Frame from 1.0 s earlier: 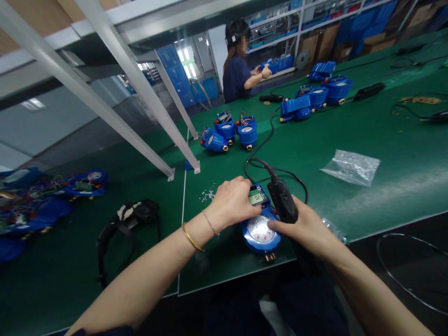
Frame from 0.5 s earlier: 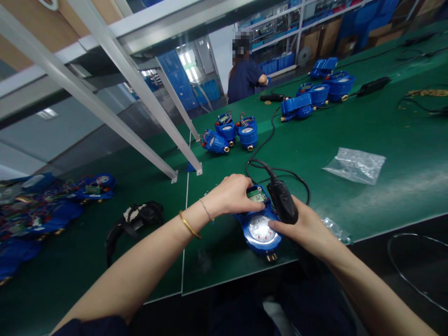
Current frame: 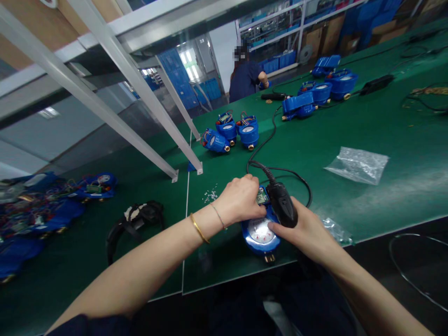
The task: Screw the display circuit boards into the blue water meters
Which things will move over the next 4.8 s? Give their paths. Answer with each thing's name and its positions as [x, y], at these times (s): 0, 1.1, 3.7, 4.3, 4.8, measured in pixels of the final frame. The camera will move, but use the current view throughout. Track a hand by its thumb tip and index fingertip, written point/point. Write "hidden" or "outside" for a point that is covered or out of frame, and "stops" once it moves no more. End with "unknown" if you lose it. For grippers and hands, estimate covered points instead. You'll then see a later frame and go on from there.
black electric screwdriver: [282, 203] [297, 148] hidden [277, 178] [288, 173]
blue water meter: [260, 227] [258, 226] [245, 232] stops
left hand: [261, 206]/[256, 192] [260, 211]/[251, 201] [252, 225]/[253, 224] [223, 230]/[229, 231] [230, 220]/[234, 231]
right hand: [271, 222]/[275, 208] [271, 129]/[277, 117] unknown

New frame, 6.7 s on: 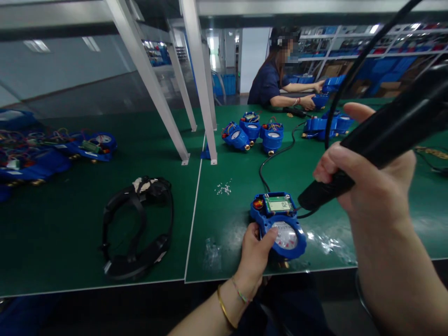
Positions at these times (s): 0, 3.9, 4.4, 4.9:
blue water meter: hidden outside outside [35, 206]
left hand: [278, 226]/[271, 224] outside outside outside

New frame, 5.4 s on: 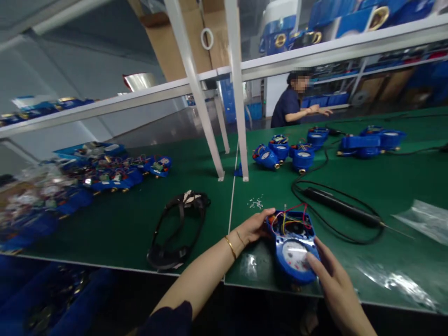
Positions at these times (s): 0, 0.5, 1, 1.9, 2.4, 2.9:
green display circuit board: [295, 222] [307, 220] [293, 203] [301, 204] [305, 205] [298, 207]
left hand: [275, 208]/[278, 220] [277, 207]/[279, 220] [287, 212]/[283, 210] [305, 206]/[308, 205] [302, 204]/[302, 210] [248, 246]/[245, 245]
right hand: [309, 252]/[310, 237] [310, 225]/[308, 219] [307, 212]/[303, 202] [298, 212]/[294, 207] [301, 213]/[296, 208] [305, 216]/[301, 209]

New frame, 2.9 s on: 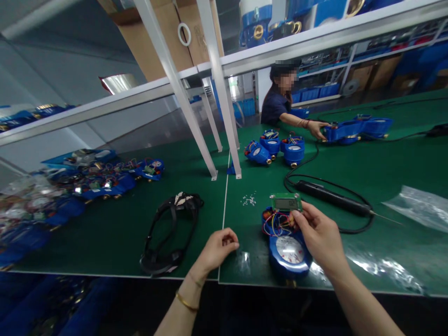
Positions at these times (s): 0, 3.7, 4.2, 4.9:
small blue plastic board holder: hidden [181, 221] [171, 285] [239, 202]
left hand: [240, 244]/[237, 244] [167, 208]/[199, 215] [142, 238]/[199, 253] [234, 210]/[230, 203]

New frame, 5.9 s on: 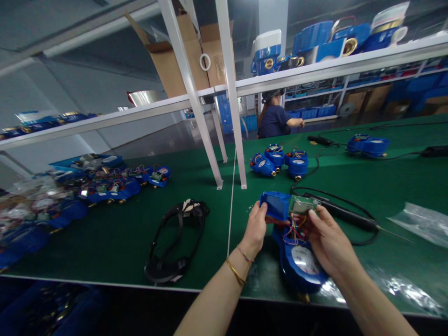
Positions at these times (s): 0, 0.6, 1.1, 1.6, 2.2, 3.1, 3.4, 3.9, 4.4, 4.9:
green display circuit board: [304, 205] [293, 205] [291, 206] [292, 207] [291, 206] [292, 206] [293, 209] [295, 208] [314, 222] [311, 230]
small blue plastic board holder: [269, 198] [272, 198] [282, 199] [284, 202] [288, 201] [291, 202] [293, 206] [295, 206] [314, 218] [309, 229]
right hand: [308, 209]/[306, 206] [297, 209]/[297, 206] [298, 212]/[305, 203] [299, 211]/[305, 204] [301, 208]/[304, 206] [297, 208]/[309, 206] [297, 216]/[299, 215] [297, 215]/[299, 213] [325, 227]/[329, 212] [318, 228]/[320, 224]

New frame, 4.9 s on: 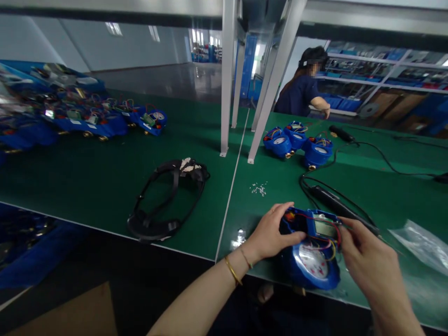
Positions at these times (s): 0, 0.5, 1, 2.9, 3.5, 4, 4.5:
black electric screwdriver: [341, 209] [341, 209] [341, 209] hidden hidden [419, 198] [432, 190]
green display circuit board: [326, 227] [317, 224] [315, 223] [310, 226] stops
small blue plastic board holder: [323, 225] [317, 221] [314, 218] [310, 223] stops
left hand: [307, 239]/[295, 204] [311, 240]/[295, 201] [303, 236]/[318, 231] [263, 180]/[261, 179] [244, 180]/[244, 179] [263, 193]/[263, 192] [276, 205]/[275, 208]
right hand: [338, 228]/[333, 222] [329, 221]/[329, 217] [342, 251]/[329, 236] unknown

